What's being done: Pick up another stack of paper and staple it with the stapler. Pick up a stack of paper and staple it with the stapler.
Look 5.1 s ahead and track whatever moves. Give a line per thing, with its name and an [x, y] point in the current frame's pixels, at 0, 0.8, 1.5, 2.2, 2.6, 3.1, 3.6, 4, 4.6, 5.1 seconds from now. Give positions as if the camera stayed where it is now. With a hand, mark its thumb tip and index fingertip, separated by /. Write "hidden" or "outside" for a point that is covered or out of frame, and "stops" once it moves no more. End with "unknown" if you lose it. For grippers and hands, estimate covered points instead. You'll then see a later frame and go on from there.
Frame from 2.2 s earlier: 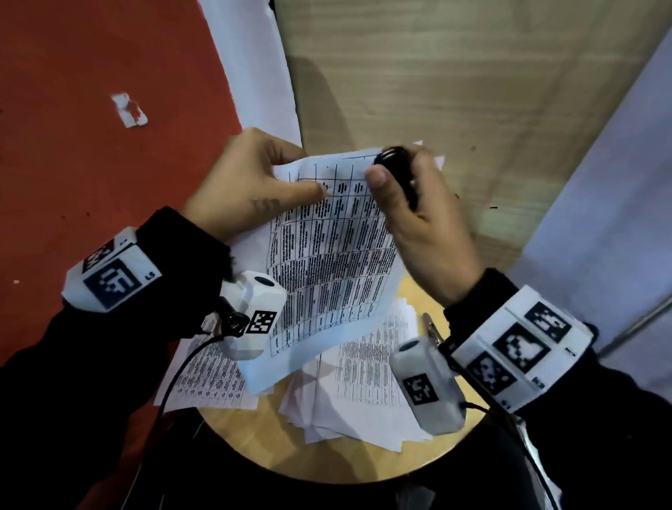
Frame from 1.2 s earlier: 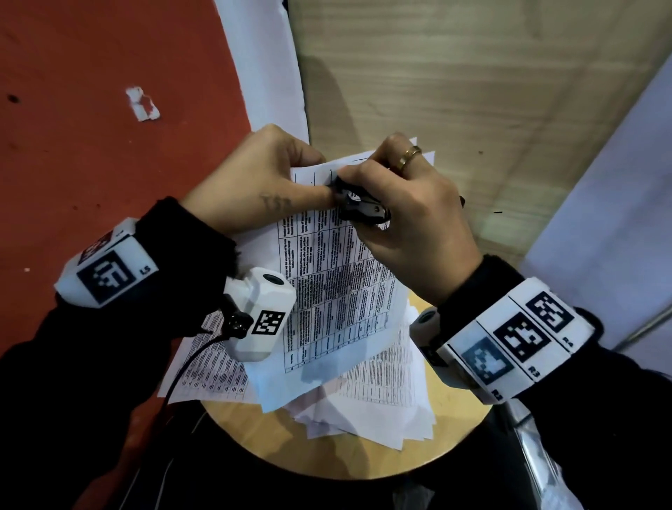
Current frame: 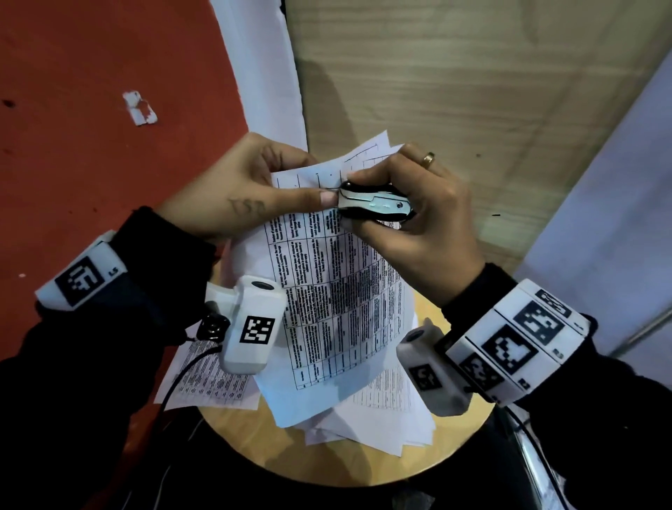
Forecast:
small black and silver stapler: [375, 203] [406, 224] [417, 205] [378, 376] [382, 382] [381, 381] [383, 381] [425, 311] [445, 224] [480, 222]
set of printed paper sheets: [331, 284] [338, 237] [342, 230] [228, 313] [237, 343] [234, 349] stops
set of printed paper sheets: [376, 400] [376, 400] [376, 400] [376, 400] [376, 400] [376, 400] [380, 285] [375, 274] [368, 258] [393, 276]
left hand: [339, 204]/[348, 191] [327, 180]/[320, 185] [262, 184]/[252, 158] [208, 309]/[194, 300] [213, 336]/[183, 311] [348, 339]/[324, 339] [347, 326]/[330, 334] [341, 295]/[342, 285] [316, 200]/[259, 153] [360, 237]/[358, 219]
right hand: [350, 214]/[354, 186] [372, 238]/[395, 214] [399, 242]/[400, 196] [373, 395]/[382, 391] [370, 395]/[377, 396] [370, 391]/[379, 396] [366, 396]/[376, 397] [414, 306]/[421, 303] [466, 247]/[451, 211] [503, 253]/[482, 203]

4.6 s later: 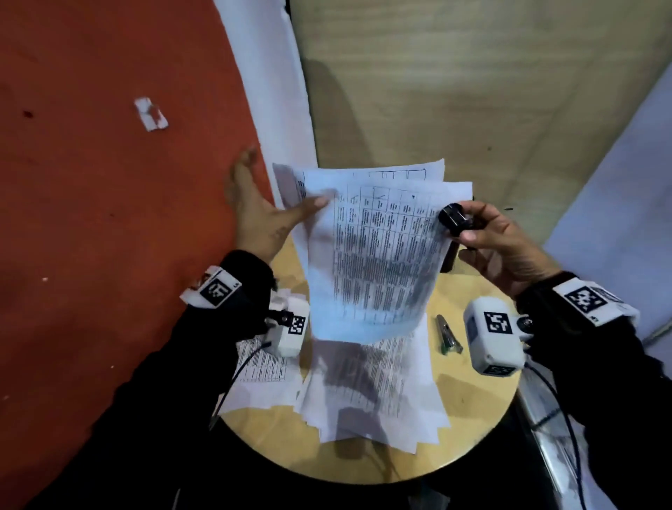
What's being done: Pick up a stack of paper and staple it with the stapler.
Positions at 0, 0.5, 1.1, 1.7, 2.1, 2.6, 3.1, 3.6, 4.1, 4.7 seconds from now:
small black and silver stapler: [456, 219] [492, 216] [462, 202] [394, 224] [390, 227] [398, 223] [414, 209] [414, 218] [420, 228] [427, 212]
set of printed paper sheets: [378, 256] [402, 271] [378, 251] [356, 317] [349, 325] [350, 322] [365, 315] [366, 316] [367, 312] [395, 281]
left hand: [325, 198]/[267, 153] [370, 234]/[367, 216] [361, 197]/[350, 205] [378, 187]/[336, 209] [376, 192]/[336, 212] [366, 227]/[374, 219] [373, 217]/[385, 203] [376, 214]/[389, 206] [381, 222]/[394, 212] [396, 208]/[371, 217]
right hand: [478, 242]/[462, 206] [517, 247]/[494, 196] [426, 215]/[449, 166] [382, 233]/[367, 193] [383, 226]/[370, 200] [374, 232]/[371, 207] [373, 227]/[383, 180] [381, 227]/[381, 196] [389, 228]/[388, 205] [384, 219]/[404, 198]

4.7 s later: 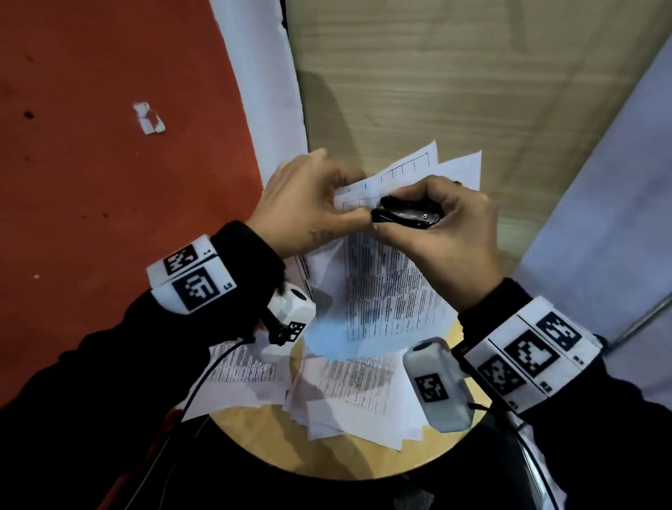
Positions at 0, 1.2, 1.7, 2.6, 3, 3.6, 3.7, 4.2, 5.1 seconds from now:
small black and silver stapler: [407, 212] [383, 219] [377, 218] [390, 212] [396, 213] [392, 213] [392, 215] [391, 211] [439, 213]
set of printed paper sheets: [378, 273] [313, 264] [342, 306] [362, 300] [331, 292] [340, 310] [337, 310] [336, 285] [323, 252]
left hand: [379, 208]/[357, 216] [349, 217]/[339, 206] [369, 214]/[348, 218] [364, 221]/[372, 210] [357, 196]/[353, 210] [380, 200]/[370, 211] [377, 195]/[369, 211] [363, 210]/[376, 197] [322, 175]/[315, 178]
right hand: [369, 219]/[387, 200] [356, 255]/[352, 206] [371, 225]/[349, 189] [377, 220]/[368, 190] [374, 226]/[377, 185] [380, 213]/[366, 186] [376, 210]/[365, 190] [367, 212]/[370, 193] [397, 214]/[432, 200]

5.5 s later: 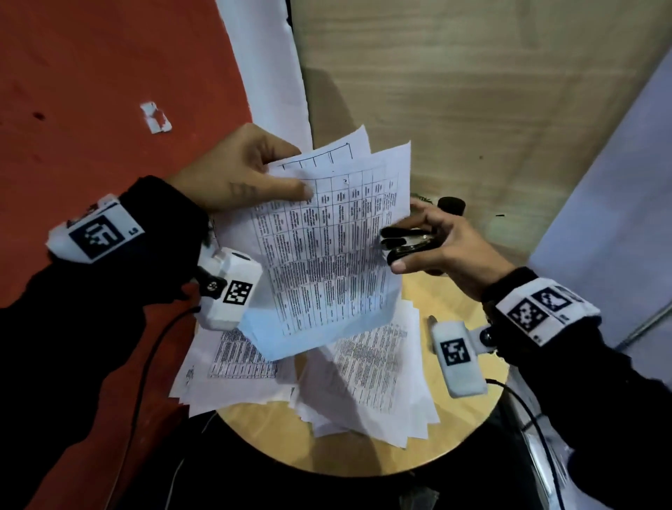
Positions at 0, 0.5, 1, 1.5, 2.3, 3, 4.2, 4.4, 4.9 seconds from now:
small black and silver stapler: [410, 243] [402, 213] [375, 339] [388, 372] [396, 366] [414, 235] [456, 208] [466, 202] [365, 193]
set of printed paper sheets: [326, 252] [317, 210] [235, 310] [249, 340] [234, 362] stops
set of printed paper sheets: [362, 373] [362, 373] [362, 373] [362, 373] [368, 349] [353, 248] [361, 243] [359, 244] [345, 267]
left hand: [320, 201]/[319, 184] [261, 212]/[241, 187] [200, 304]/[191, 302] [255, 320]/[237, 302] [342, 321]/[333, 318] [315, 243]/[313, 230] [323, 198]/[304, 179] [330, 191]/[309, 169] [352, 189]/[354, 161]
right hand: [392, 273]/[395, 236] [403, 233]/[400, 202] [363, 353]/[370, 338] [376, 374]/[383, 383] [385, 366]/[392, 379] [423, 248]/[415, 229] [472, 244]/[461, 202] [451, 210]/[476, 185] [362, 208]/[349, 169]

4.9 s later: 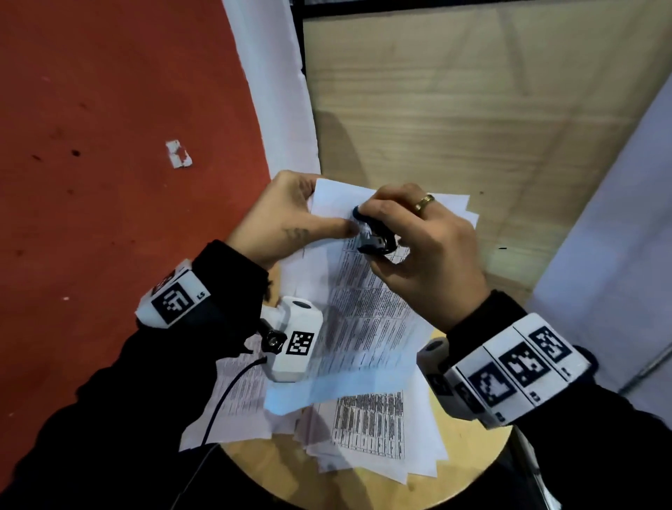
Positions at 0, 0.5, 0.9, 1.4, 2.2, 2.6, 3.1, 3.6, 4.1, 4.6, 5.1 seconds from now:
small black and silver stapler: [375, 232] [381, 233] [383, 241] [383, 241] [377, 245] [377, 246] [378, 241] [429, 229] [411, 231] stops
set of printed paper sheets: [355, 300] [356, 302] [345, 322] [348, 321] [340, 336] [341, 330] [343, 336] [343, 297] [353, 306] [351, 303] [347, 287]
left hand: [363, 228]/[365, 204] [369, 231]/[375, 202] [365, 236]/[375, 208] [363, 243]/[371, 208] [356, 247]/[368, 219] [354, 244]/[367, 220] [349, 244]/[366, 221] [345, 239]/[334, 226] [372, 239]/[360, 228] [371, 248]/[358, 228] [369, 242]/[351, 235]
right hand: [372, 246]/[361, 211] [369, 239]/[365, 212] [366, 242]/[367, 224] [362, 244]/[366, 221] [364, 251]/[366, 231] [360, 256]/[364, 227] [359, 253]/[360, 225] [393, 230]/[407, 206] [365, 241]/[387, 231] [373, 252]/[388, 233] [381, 234]/[390, 219]

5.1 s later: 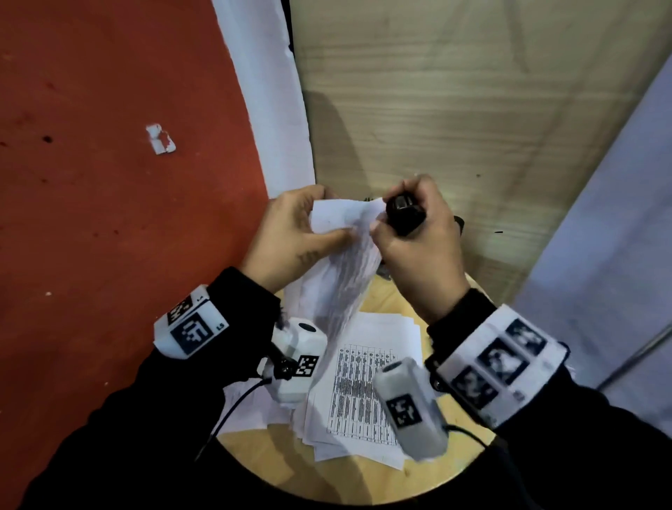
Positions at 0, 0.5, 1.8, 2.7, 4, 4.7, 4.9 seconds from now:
small black and silver stapler: [404, 212] [412, 221] [401, 197] [432, 180] [365, 244] [379, 240] [397, 226]
set of printed paper sheets: [336, 279] [329, 270] [329, 280] [353, 285] [336, 321] [345, 304] [346, 282]
left hand: [360, 230]/[340, 223] [326, 215]/[314, 205] [372, 210]/[344, 213] [344, 235]/[325, 223] [341, 260]/[349, 214] [355, 248]/[351, 218] [346, 234]/[343, 204]
right hand: [372, 221]/[382, 205] [408, 232]/[399, 211] [364, 213]/[376, 184] [371, 196]/[411, 164] [367, 241]/[352, 229] [364, 249]/[359, 225] [371, 235]/[374, 211]

